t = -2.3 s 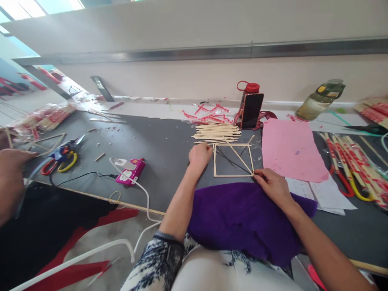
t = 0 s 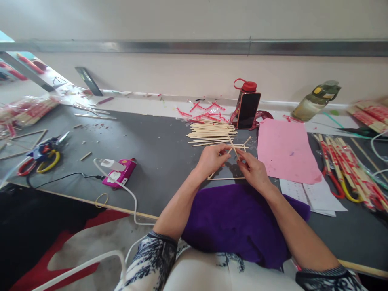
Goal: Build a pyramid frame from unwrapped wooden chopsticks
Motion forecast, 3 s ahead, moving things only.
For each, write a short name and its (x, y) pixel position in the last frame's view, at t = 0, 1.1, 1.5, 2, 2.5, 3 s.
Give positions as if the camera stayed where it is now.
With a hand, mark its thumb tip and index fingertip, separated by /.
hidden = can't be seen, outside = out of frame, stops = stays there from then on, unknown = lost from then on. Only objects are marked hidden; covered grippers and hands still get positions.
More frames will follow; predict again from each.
left hand: (229, 156)/(233, 150) (230, 157)/(234, 151) (230, 156)/(234, 150) (229, 156)/(232, 152) (227, 155)/(226, 152) (223, 157)/(221, 159)
right hand: (241, 163)/(234, 150) (240, 163)/(235, 149) (240, 163)/(235, 148) (238, 164)/(236, 149) (242, 162)/(239, 154) (246, 165)/(242, 160)

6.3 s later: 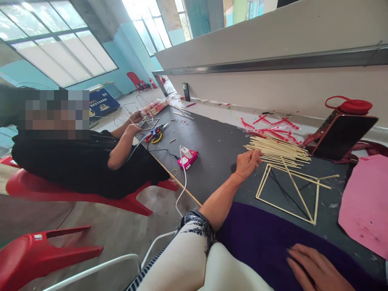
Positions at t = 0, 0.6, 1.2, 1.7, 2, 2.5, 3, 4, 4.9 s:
left hand: (258, 150)/(262, 156) (259, 152)/(261, 158) (264, 158)/(265, 163) (266, 159)/(265, 163) (266, 159)/(265, 162) (266, 158)/(265, 161) (266, 156)/(265, 157) stops
right hand: (291, 268)/(287, 252) (291, 256)/(286, 250) (290, 254)/(286, 250) (295, 260)/(292, 255) (317, 264)/(307, 252) (323, 257)/(312, 251) (357, 275)/(344, 266) (336, 256)/(327, 253) (337, 257)/(328, 252)

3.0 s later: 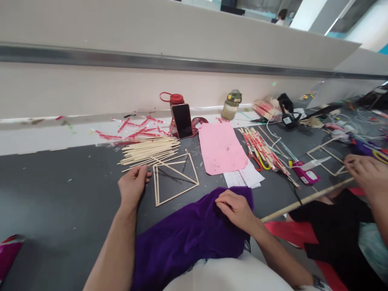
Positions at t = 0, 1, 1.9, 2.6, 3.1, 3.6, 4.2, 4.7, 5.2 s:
single wooden chopstick: (141, 165) (141, 165) (141, 165) (141, 165) (141, 165) (156, 165) (168, 166) (172, 166) (173, 165)
left hand: (147, 167)/(149, 168) (148, 168)/(150, 167) (150, 167)/(151, 168) (150, 168)/(151, 167) (150, 170)/(152, 171) (153, 170)/(155, 166) (156, 178)/(156, 178) (160, 178)/(156, 177) (156, 177)/(155, 177)
right hand: (221, 204)/(216, 205) (214, 201)/(212, 203) (215, 201)/(212, 202) (215, 201)/(212, 202) (216, 205)/(212, 207) (216, 208)/(213, 210) (204, 199)/(201, 201) (176, 178)/(176, 175) (176, 177)/(177, 177)

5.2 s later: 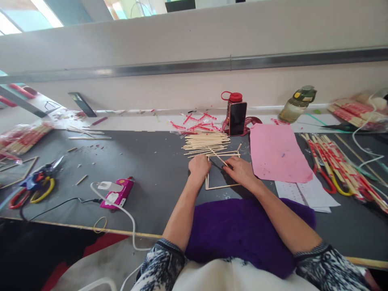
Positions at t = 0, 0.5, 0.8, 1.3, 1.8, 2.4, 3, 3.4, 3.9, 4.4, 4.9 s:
single wooden chopstick: (221, 156) (222, 159) (222, 158) (216, 162) (224, 160) stops
left hand: (207, 162)/(206, 163) (209, 162)/(209, 163) (212, 161)/(212, 162) (210, 162)/(211, 156) (212, 168)/(213, 157) (212, 168)/(215, 164) (216, 165)/(218, 164) (216, 166)/(218, 161) (216, 166)/(218, 162) (216, 163)/(218, 163) (215, 162)/(217, 164)

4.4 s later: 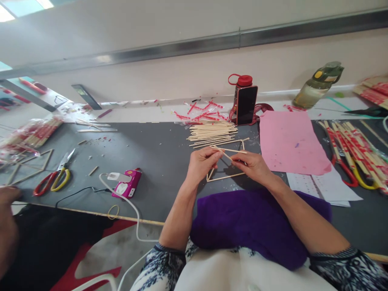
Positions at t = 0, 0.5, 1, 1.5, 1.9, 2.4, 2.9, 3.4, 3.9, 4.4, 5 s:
single wooden chopstick: (232, 150) (233, 151) (230, 153) (230, 154) (230, 153) (229, 153) (228, 154) (228, 154) (229, 154) (228, 153) (225, 162)
short wooden stick: (246, 140) (246, 140) (246, 140) (246, 140) (246, 140) (246, 140) (246, 140) (246, 140) (246, 140) (246, 140) (246, 152)
left hand: (223, 153)/(225, 154) (221, 152)/(224, 155) (214, 153)/(218, 152) (213, 154)/(217, 154) (213, 155)/(217, 153) (212, 155)/(215, 153) (211, 155)/(212, 147) (209, 154)/(212, 150) stops
right hand: (233, 163)/(229, 163) (233, 163)/(229, 162) (232, 164)/(228, 164) (232, 165)/(228, 164) (232, 165)/(229, 164) (232, 166)/(228, 165) (232, 166)/(228, 165) (231, 166)/(228, 165) (231, 165)/(227, 165) (231, 165)/(227, 161) (252, 165)/(247, 164)

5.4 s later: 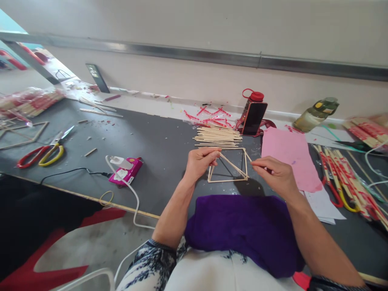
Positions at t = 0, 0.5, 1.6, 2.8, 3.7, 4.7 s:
short wooden stick: (249, 158) (225, 152) (224, 153) (223, 155) (251, 158) hidden
right hand: (255, 167)/(251, 165) (225, 158)/(223, 160) (225, 159)/(223, 161) (226, 158)/(223, 161) (229, 197)/(230, 201) (249, 149)/(243, 148)

